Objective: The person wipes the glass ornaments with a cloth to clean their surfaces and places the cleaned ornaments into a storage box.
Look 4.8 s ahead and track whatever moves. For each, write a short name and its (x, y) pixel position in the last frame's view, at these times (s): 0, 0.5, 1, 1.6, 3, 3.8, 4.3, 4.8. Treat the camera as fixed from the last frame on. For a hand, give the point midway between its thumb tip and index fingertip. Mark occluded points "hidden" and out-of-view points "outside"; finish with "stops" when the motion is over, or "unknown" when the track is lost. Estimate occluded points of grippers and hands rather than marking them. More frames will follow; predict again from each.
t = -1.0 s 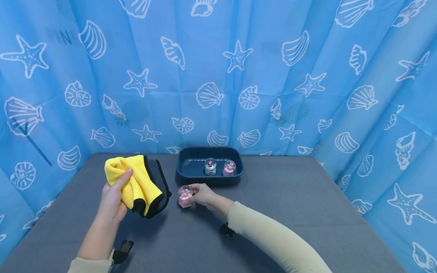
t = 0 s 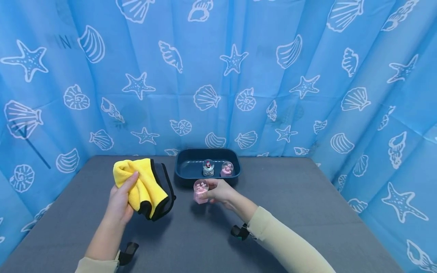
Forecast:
yellow cloth with black trim: (145, 187) (150, 188) (161, 190) (180, 190) (182, 184) (192, 189) (191, 191) (183, 184)
glass globe ornament with pink base: (201, 191) (203, 189) (202, 187) (201, 182) (202, 177) (203, 178) (204, 178) (207, 175)
left hand: (141, 171) (147, 172) (158, 174) (180, 174) (179, 168) (198, 176) (195, 177) (185, 173)
right hand: (203, 189) (205, 187) (204, 185) (206, 180) (209, 174) (208, 174) (210, 174) (216, 171)

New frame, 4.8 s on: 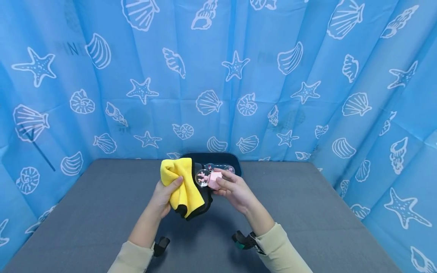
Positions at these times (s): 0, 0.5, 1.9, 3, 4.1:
yellow cloth with black trim: (185, 187) (193, 194) (191, 196) (193, 198) (197, 197)
glass globe ornament with pink base: (208, 178) (206, 186) (211, 188) (212, 187) (212, 183)
left hand: (187, 176) (200, 179) (196, 180) (198, 184) (202, 183)
right hand: (217, 175) (208, 186) (217, 184) (214, 184) (216, 181)

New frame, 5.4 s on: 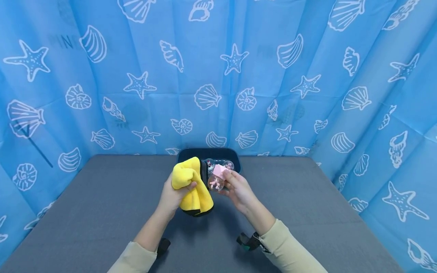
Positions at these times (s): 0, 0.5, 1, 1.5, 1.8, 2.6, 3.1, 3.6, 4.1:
yellow cloth with black trim: (193, 186) (202, 192) (193, 188) (199, 193) stops
glass globe ornament with pink base: (218, 178) (215, 190) (211, 189) (213, 189) (210, 189) (213, 191) (213, 188) stops
left hand: (197, 176) (210, 177) (198, 175) (208, 176) (203, 178) (208, 176) (201, 176) (209, 176) (205, 176)
right hand: (224, 171) (214, 179) (214, 184) (212, 183) (213, 186) (213, 184) (215, 187) stops

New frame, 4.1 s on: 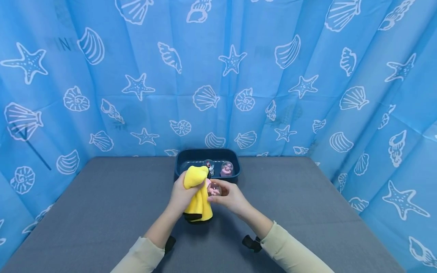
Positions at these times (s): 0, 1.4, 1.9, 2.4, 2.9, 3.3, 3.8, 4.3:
left hand: (204, 177) (198, 176) (205, 176) (198, 175) (195, 172) (202, 175) (193, 174) (201, 174)

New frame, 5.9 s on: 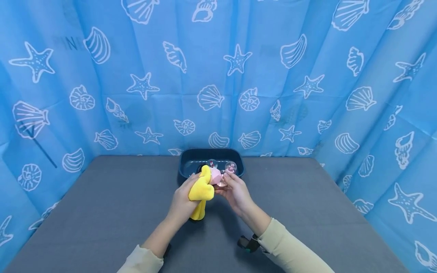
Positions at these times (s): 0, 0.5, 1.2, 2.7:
yellow cloth with black trim: (200, 193) (198, 190) (181, 200) (169, 210)
glass globe ornament with pink base: (218, 177) (217, 178) (212, 162) (195, 166)
left hand: (209, 184) (204, 179) (184, 183) (166, 196)
right hand: (225, 175) (226, 172) (220, 156) (197, 163)

